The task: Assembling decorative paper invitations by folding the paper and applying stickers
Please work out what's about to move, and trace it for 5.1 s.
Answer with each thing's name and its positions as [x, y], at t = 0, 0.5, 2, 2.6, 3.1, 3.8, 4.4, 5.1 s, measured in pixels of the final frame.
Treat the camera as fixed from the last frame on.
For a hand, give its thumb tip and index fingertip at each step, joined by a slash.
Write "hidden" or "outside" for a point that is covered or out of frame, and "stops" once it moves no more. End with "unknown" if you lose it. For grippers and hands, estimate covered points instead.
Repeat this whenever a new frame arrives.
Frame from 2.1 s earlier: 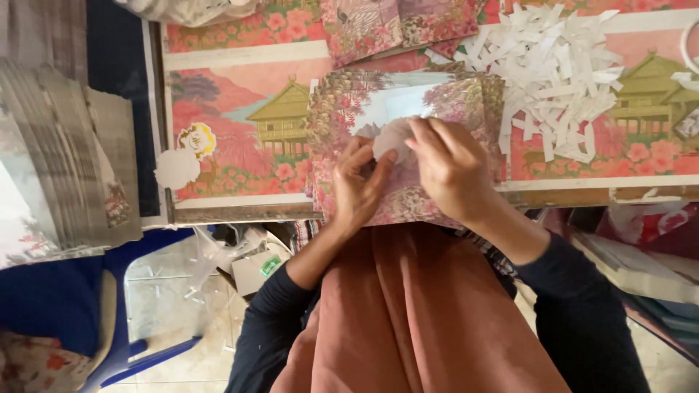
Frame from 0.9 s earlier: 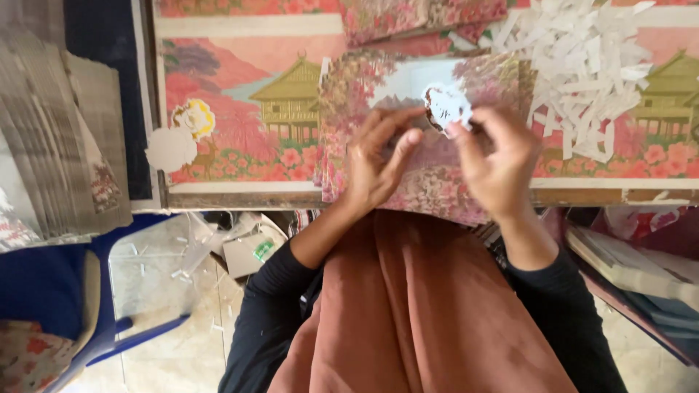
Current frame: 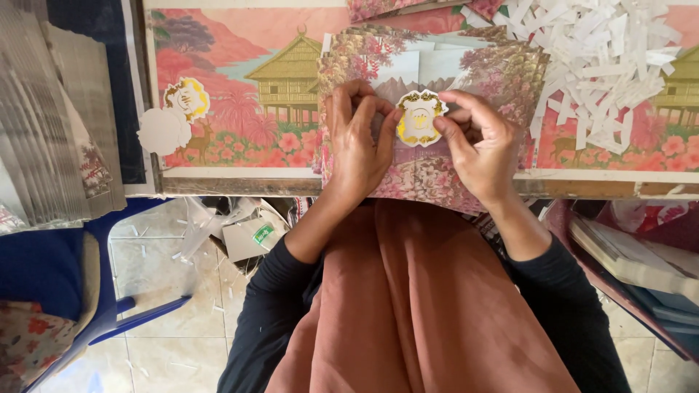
stack of floral invitations: [428, 118] [428, 118] [433, 127] [413, 143] [303, 146] [281, 160] [284, 162] [390, 171]
white and gold monogram sticker: [419, 118] [417, 117] [426, 130] [415, 149] [298, 152] [271, 168] [276, 170] [387, 181]
left hand: [398, 109]/[389, 117] [417, 118]/[387, 120] [368, 73]/[344, 63] [373, 130]/[301, 87] [243, 139]/[224, 113] [217, 155]/[200, 122] [221, 155]/[203, 121] [323, 154]/[276, 118]
right hand: [439, 116]/[442, 96] [426, 116]/[428, 97] [511, 124]/[565, 75] [521, 121]/[524, 65] [454, 87]/[479, 28] [382, 82]/[371, 36] [439, 91]/[456, 16] [472, 102]/[476, 66]

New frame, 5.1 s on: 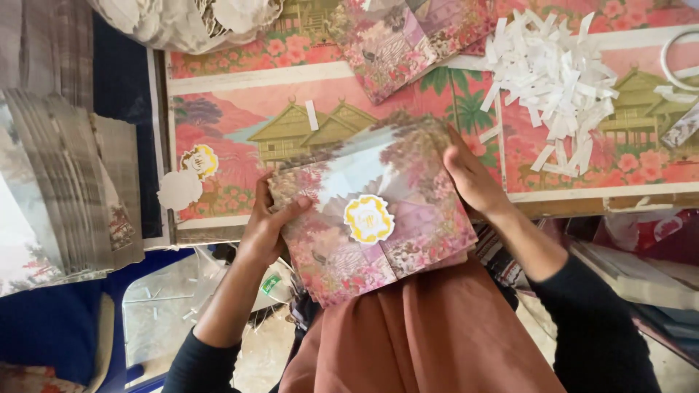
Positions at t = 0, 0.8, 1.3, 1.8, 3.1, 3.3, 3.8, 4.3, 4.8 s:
stack of floral invitations: [371, 210] [401, 183] [387, 141] [395, 159] [408, 137] [411, 135] [408, 157] [405, 185] [455, 219]
white and gold monogram sticker: [368, 218] [386, 199] [397, 187] hidden hidden hidden hidden hidden [456, 236]
left hand: [310, 199]/[271, 174] [319, 256]/[246, 151] [346, 177]/[319, 149] [346, 215]/[286, 123] [358, 185]/[313, 126] [355, 177]/[315, 128] [350, 198]/[329, 157] [341, 210]/[332, 188] [398, 230]/[364, 164]
right hand: [425, 146]/[432, 117] [456, 217]/[470, 163] [427, 181]/[438, 165] [438, 197]/[433, 163] [498, 1]/outside [600, 76]/outside [457, 222]/[453, 187] [441, 216]/[436, 204] [488, 225]/[511, 191]

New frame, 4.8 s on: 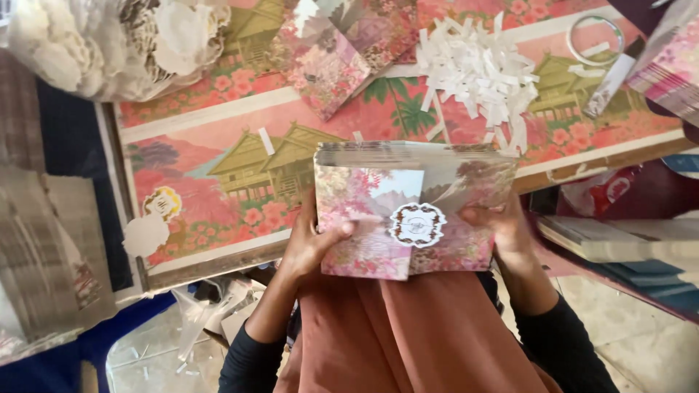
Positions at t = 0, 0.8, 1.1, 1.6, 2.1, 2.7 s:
stack of floral invitations: [413, 210] outside outside outside outside hidden
left hand: [358, 228]/[320, 173] [317, 203]/[307, 177] [320, 199]/[309, 176] [323, 199]/[316, 179] [324, 198]/[317, 178] [316, 161]/[309, 136]
right hand: [446, 210]/[461, 175] outside outside outside [629, 77]/[627, 69] [587, 106]/[605, 85]

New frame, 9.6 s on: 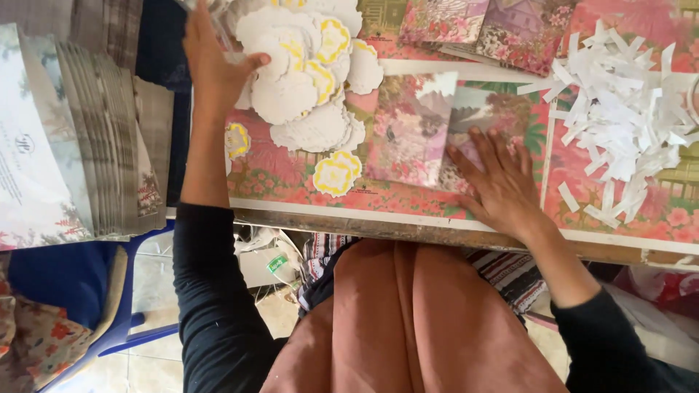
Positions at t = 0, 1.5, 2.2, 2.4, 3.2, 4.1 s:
white and gold monogram sticker: hidden [436, 229] [450, 207] [440, 199] [427, 193] [448, 186]
folded floral invitation: [448, 133] [443, 198] stops
pile of white backing strips: [617, 109] [617, 109] [617, 109] [617, 109] [647, 125] [601, 183]
left hand: [270, 54]/outside [433, 236]/[430, 225] [448, 222]/[451, 212] [434, 209]/[436, 193] [422, 199]/[422, 188] [430, 190]/[420, 191]
right hand: [453, 195]/[451, 146] [455, 229]/[463, 214] [472, 205]/[468, 203] [572, 161]/[571, 160] [560, 138]/[567, 118] [455, 184]/[462, 169]

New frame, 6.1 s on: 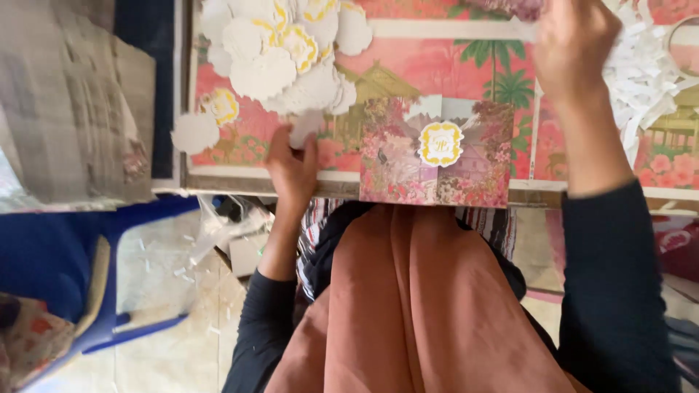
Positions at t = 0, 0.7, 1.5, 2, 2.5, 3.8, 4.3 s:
white and gold monogram sticker: [305, 128] [449, 173] [460, 173] [458, 153] [458, 138] [435, 154] [435, 154]
left hand: [314, 137]/[296, 126] [445, 186]/[447, 174] [464, 181]/[463, 178] [448, 163]/[444, 174] [424, 145]/[420, 133] outside outside

